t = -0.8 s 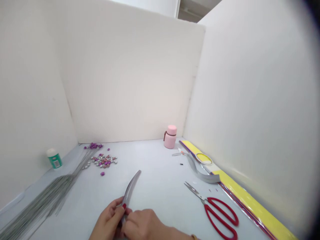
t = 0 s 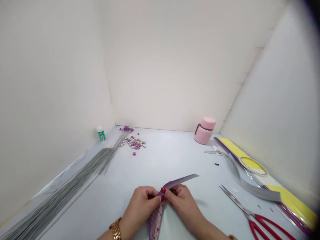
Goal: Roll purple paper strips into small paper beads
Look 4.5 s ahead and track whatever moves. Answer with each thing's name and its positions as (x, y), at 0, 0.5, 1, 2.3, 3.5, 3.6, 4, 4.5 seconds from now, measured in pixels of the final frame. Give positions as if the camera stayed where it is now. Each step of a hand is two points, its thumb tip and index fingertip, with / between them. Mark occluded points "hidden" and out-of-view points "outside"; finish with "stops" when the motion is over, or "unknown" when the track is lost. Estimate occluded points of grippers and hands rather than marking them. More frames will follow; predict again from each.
bundle of paper strips: (164, 189) (165, 187) (214, 168) (210, 165) stops
purple paper strip with white back: hidden (152, 200) (130, 167) (168, 185) (168, 185) (167, 185) (167, 184) (171, 182)
small purple paper bead: (134, 154) (134, 154) (134, 154) hidden (132, 155) (130, 155) (128, 151) (128, 151)
left hand: (162, 196)/(163, 204) (160, 187)/(161, 199) (135, 169)/(139, 169) (137, 151)/(137, 147) (132, 155)/(132, 153) (133, 156)/(132, 155) (130, 152)/(130, 151) (145, 169)/(151, 173)
right hand: (163, 188)/(163, 197) (165, 184)/(166, 193) (197, 162)/(199, 163) (160, 189)/(164, 197) (160, 189)/(165, 198) (160, 188)/(164, 198) (160, 188)/(164, 198) (164, 182)/(167, 193)

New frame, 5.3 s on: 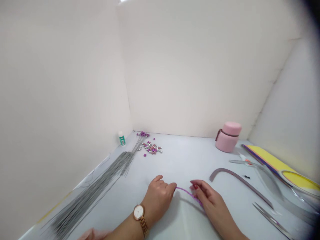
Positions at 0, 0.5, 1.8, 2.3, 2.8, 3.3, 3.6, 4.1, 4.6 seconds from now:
purple paper strip with white back: (184, 191) (180, 187) (186, 192) (181, 203) (183, 200) (178, 197) (181, 191) (189, 198) (191, 189)
left hand: (170, 188)/(176, 191) (171, 187)/(176, 189) (185, 201)/(192, 201) (179, 186)/(181, 190) (176, 182)/(174, 189) (178, 183)/(176, 190) (180, 189)/(179, 195) (185, 199)/(189, 211) (188, 204)/(190, 217)
right hand: (192, 187)/(189, 187) (191, 191)/(186, 191) (188, 191)/(190, 191) (181, 198)/(179, 191) (183, 200)/(182, 201) (182, 197)/(185, 210) (183, 191)/(186, 202) (188, 188)/(189, 196) (190, 186)/(189, 197)

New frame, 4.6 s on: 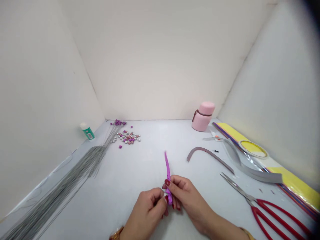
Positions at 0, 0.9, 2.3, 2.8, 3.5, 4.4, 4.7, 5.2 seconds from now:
purple paper strip with white back: (169, 179) (165, 175) (165, 175) (168, 173) (165, 174) (165, 175) (161, 176) (160, 175)
left hand: (166, 195)/(168, 209) (163, 192)/(165, 207) (161, 192)/(166, 197) (160, 195)/(166, 197) (159, 194)/(167, 198) (161, 196)/(164, 198) (159, 194)/(163, 195) (161, 190)/(165, 192)
right hand: (168, 176)/(167, 188) (166, 178)/(167, 191) (163, 182)/(168, 193) stops

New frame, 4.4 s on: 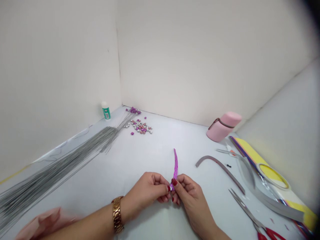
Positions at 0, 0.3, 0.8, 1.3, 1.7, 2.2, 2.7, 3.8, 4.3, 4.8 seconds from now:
purple paper strip with white back: (175, 172) (172, 172) (171, 171) (173, 171) (175, 171) (173, 170) (168, 169) (168, 179) (167, 183) (166, 184)
left hand: (169, 190)/(171, 193) (167, 187)/(171, 190) (170, 184)/(174, 187) (171, 188)/(173, 188) (171, 189)/(174, 191) (169, 187)/(173, 196) (172, 182)/(172, 187) (168, 181)/(171, 183) (168, 178)/(169, 179) (166, 176)/(166, 177)
right hand: (173, 179)/(174, 188) (173, 178)/(173, 190) (173, 179)/(173, 190) (174, 177)/(174, 187) (175, 178)/(174, 186) (174, 177)/(174, 185) (176, 181)/(172, 174) (171, 185)/(169, 190) (171, 183)/(170, 189) (168, 185)/(166, 192)

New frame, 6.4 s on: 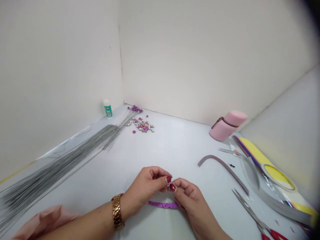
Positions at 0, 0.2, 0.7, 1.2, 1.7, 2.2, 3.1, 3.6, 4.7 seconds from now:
purple paper strip with white back: (170, 205) (170, 204) (169, 200) (169, 200) (169, 200) (170, 187) (171, 185) (171, 184) (173, 188)
left hand: (172, 177)/(172, 178) (172, 176)/(172, 179) (170, 178)/(171, 180) (169, 178)/(171, 180) (168, 178)/(169, 180) (168, 181)/(172, 181) (167, 180)/(175, 177) (172, 177)/(176, 186) (173, 181)/(176, 186)
right hand: (171, 182)/(170, 191) (172, 181)/(169, 190) (172, 182)/(169, 190) (171, 183)/(167, 189) (170, 182)/(168, 189) (171, 181)/(172, 189) (173, 181)/(170, 183) (172, 182)/(170, 190) (173, 179)/(170, 189)

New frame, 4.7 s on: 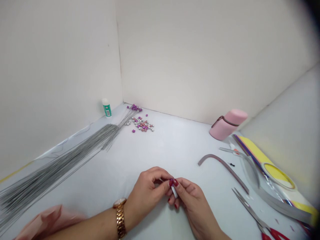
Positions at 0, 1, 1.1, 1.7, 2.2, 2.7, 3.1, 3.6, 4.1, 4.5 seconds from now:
purple paper strip with white back: (173, 188) (174, 188) (174, 189) (171, 183) (173, 187) (174, 188) (171, 181) (175, 186) (170, 180) (172, 186)
left hand: (173, 181)/(176, 186) (170, 182)/(177, 185) (170, 183)/(177, 185) (170, 177)/(173, 181) (169, 183)/(176, 185) (172, 182)/(178, 182) (169, 177)/(171, 178) (171, 183)/(177, 184) (169, 177)/(172, 179) (169, 181)/(175, 183)

